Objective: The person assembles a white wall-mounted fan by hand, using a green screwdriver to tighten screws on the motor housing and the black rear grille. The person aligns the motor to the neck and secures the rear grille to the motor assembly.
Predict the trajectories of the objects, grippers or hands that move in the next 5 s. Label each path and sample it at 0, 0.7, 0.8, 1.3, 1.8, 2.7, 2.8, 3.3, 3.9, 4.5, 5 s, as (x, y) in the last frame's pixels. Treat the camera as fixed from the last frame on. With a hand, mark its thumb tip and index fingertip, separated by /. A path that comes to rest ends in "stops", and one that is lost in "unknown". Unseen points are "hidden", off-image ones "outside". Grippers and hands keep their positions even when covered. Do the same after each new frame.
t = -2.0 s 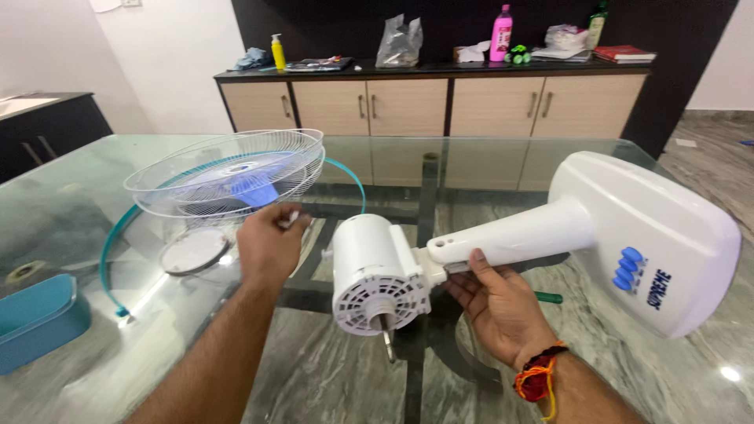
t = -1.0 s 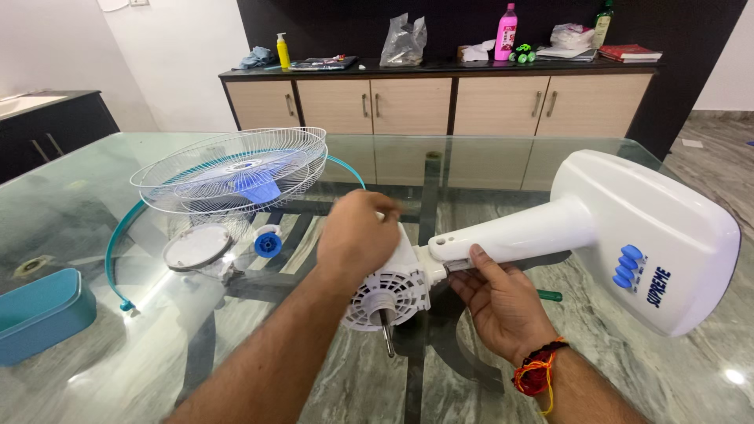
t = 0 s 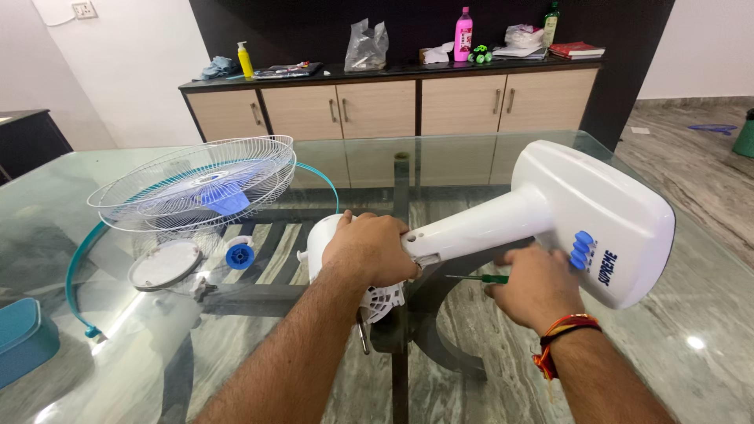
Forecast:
green screwdriver: (485, 279) (468, 222) (454, 223) (406, 205) (405, 203) (410, 206) (408, 208) (406, 211) (415, 212) (418, 213) (428, 201)
left hand: (407, 276)/(402, 242) (412, 277)/(403, 239) (413, 277)/(405, 242) (412, 276)/(398, 243) (411, 278)/(401, 241) (410, 284)/(407, 240) (411, 285)/(408, 232) (414, 285)/(405, 235) (409, 285)/(413, 240) (409, 282)/(397, 248) (428, 273)/(447, 297)
right hand: (487, 289)/(500, 261) (466, 231)/(463, 218) (461, 227)/(470, 195) (410, 205)/(398, 174) (415, 183)/(388, 174) (424, 202)/(401, 187) (410, 207)/(398, 193) (400, 209)/(396, 195) (418, 203)/(403, 197) (413, 214)/(408, 198) (425, 202)/(425, 189)

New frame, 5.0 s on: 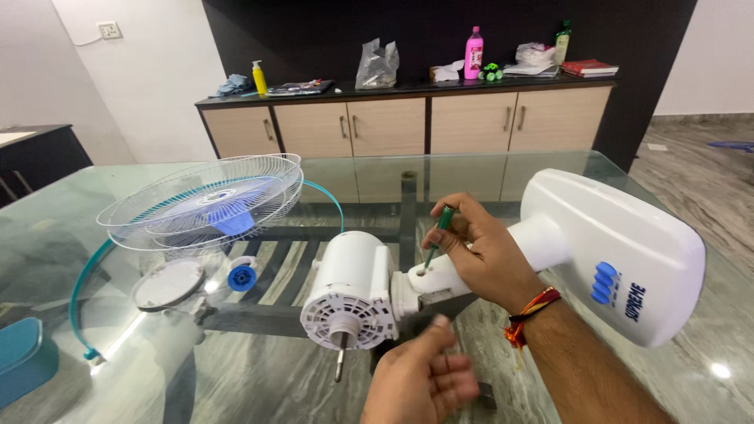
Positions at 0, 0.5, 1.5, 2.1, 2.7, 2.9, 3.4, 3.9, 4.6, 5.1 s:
white fan body with motor and base: (501, 256) (499, 250) (478, 272) (483, 272) stops
green screwdriver: (437, 238) (431, 232) (405, 236) (395, 233) (390, 229) stops
left hand: (437, 310)/(457, 335) (379, 284)/(416, 271) (373, 268)/(378, 268) (379, 267)/(384, 267) stops
right hand: (434, 236)/(435, 222) (424, 222)/(442, 206) (397, 238)/(406, 219) (386, 235)/(385, 199) (386, 223)/(375, 196) (384, 215)/(369, 195) (388, 215)/(376, 195) (398, 207)/(382, 193) (389, 221)/(377, 203) (387, 210)/(372, 200)

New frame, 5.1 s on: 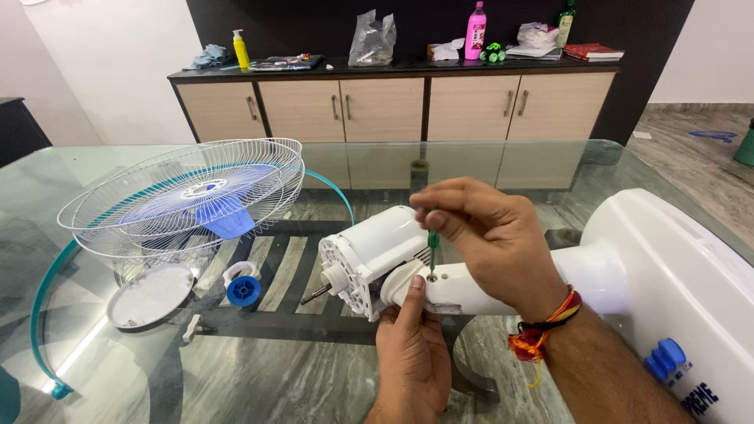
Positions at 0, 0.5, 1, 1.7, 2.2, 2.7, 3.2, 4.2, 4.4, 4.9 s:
green screwdriver: (434, 241) (434, 243) (434, 237) (431, 240) (426, 240) (422, 242) (430, 239) (437, 238) (446, 233) (437, 236)
right hand: (433, 219)/(417, 206) (438, 228)/(418, 215) (440, 223)/(420, 205) (425, 230)/(418, 203) (425, 237)/(414, 204) (427, 238)/(406, 211) (440, 225)/(420, 203) (426, 222)/(427, 196) (432, 218)/(446, 192) (439, 216)/(426, 190)

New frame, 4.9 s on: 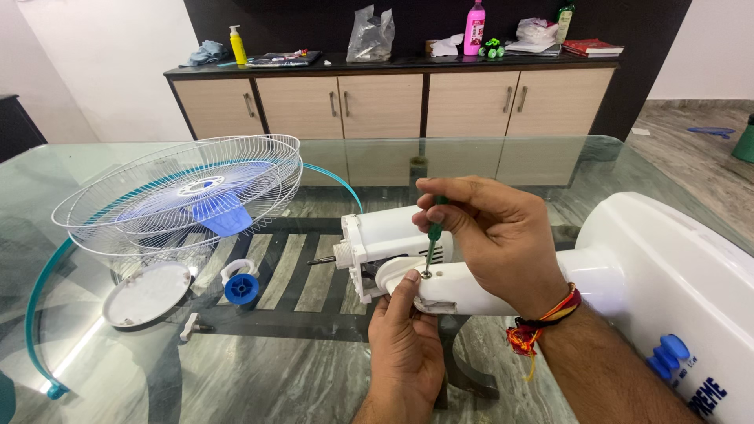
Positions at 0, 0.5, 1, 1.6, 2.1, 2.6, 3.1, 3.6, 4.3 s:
green screwdriver: (434, 232) (431, 233) (434, 234) (457, 231) (437, 232) (435, 230) (428, 234) (429, 234) (436, 235)
right hand: (436, 212)/(423, 186) (425, 216)/(419, 191) (429, 215)/(418, 188) (454, 207)/(457, 196) (433, 224)/(426, 194) (423, 224)/(420, 190) (433, 219)/(416, 205) (428, 223)/(411, 198) (423, 221)/(412, 195)

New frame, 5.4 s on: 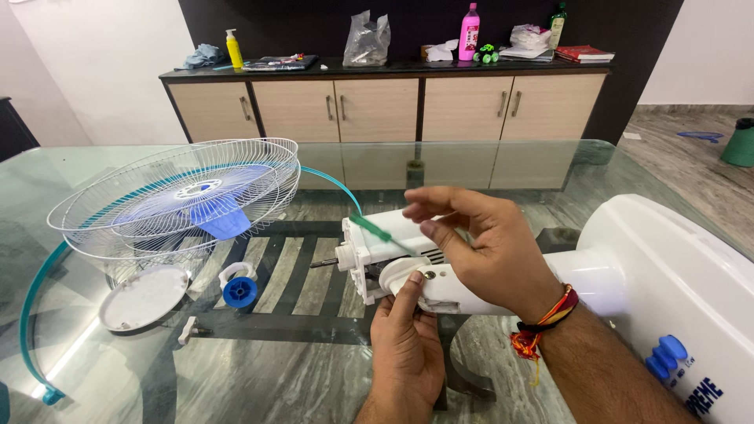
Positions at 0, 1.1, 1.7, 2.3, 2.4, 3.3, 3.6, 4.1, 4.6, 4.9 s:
white fan body with motor and base: (528, 284) (531, 287) (524, 308) (538, 307) (538, 307) (538, 297) (537, 294) (531, 290) (532, 293) (535, 295)
green screwdriver: (383, 237) (275, 386) (275, 386) hidden hidden hidden hidden hidden hidden hidden
small white wing knob: (188, 331) (188, 331) (188, 331) (188, 331) (191, 326) (368, 323) (424, 322) (436, 320) (432, 321) (431, 325)
left hand: (414, 276)/(408, 278) (413, 273)/(415, 274) (363, 329)/(353, 326) (249, 360)/(240, 358) (201, 339)/(193, 339) (404, 342)/(386, 357) (424, 325)/(426, 337) (433, 324)/(433, 336) (424, 326)/(427, 342) (417, 326)/(420, 337)
right hand: (423, 228)/(409, 199) (474, 263)/(461, 251) (476, 330)/(469, 318) (452, 366)/(447, 356) (457, 357)/(451, 345) (477, 329)/(474, 301) (475, 326)/(471, 292) (468, 325)/(465, 303) stops

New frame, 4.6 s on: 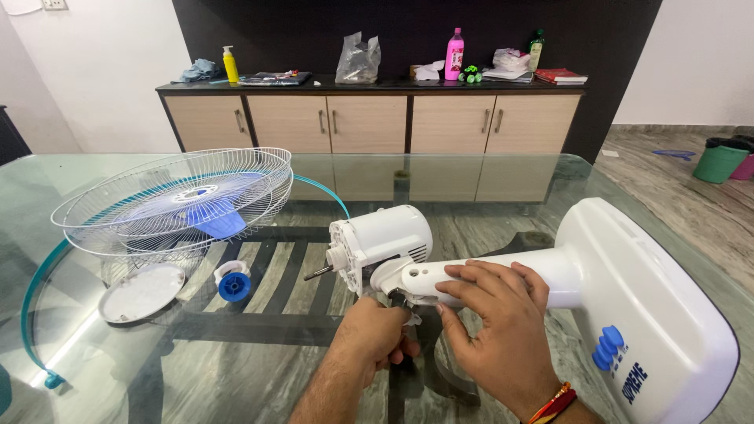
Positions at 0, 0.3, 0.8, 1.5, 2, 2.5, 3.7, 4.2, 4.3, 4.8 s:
small white wing knob: (413, 316) (412, 319) (406, 313) (408, 310) (414, 312) (412, 308) (417, 300) (408, 306) (409, 306) hidden
left hand: (404, 317)/(406, 332) (397, 317)/(400, 327) (396, 311)/(397, 327) (395, 303)/(399, 318) (402, 306)/(405, 325) (400, 305)/(404, 319) (404, 292)/(413, 303) (403, 292)/(410, 296) (395, 294)/(405, 296) (394, 292)/(405, 288)
right hand: (444, 314)/(442, 293) (442, 316)/(442, 292) (465, 309)/(445, 259) (459, 305)/(449, 259) (463, 304)/(451, 263) (460, 307)/(452, 264) (455, 305)/(448, 264) stops

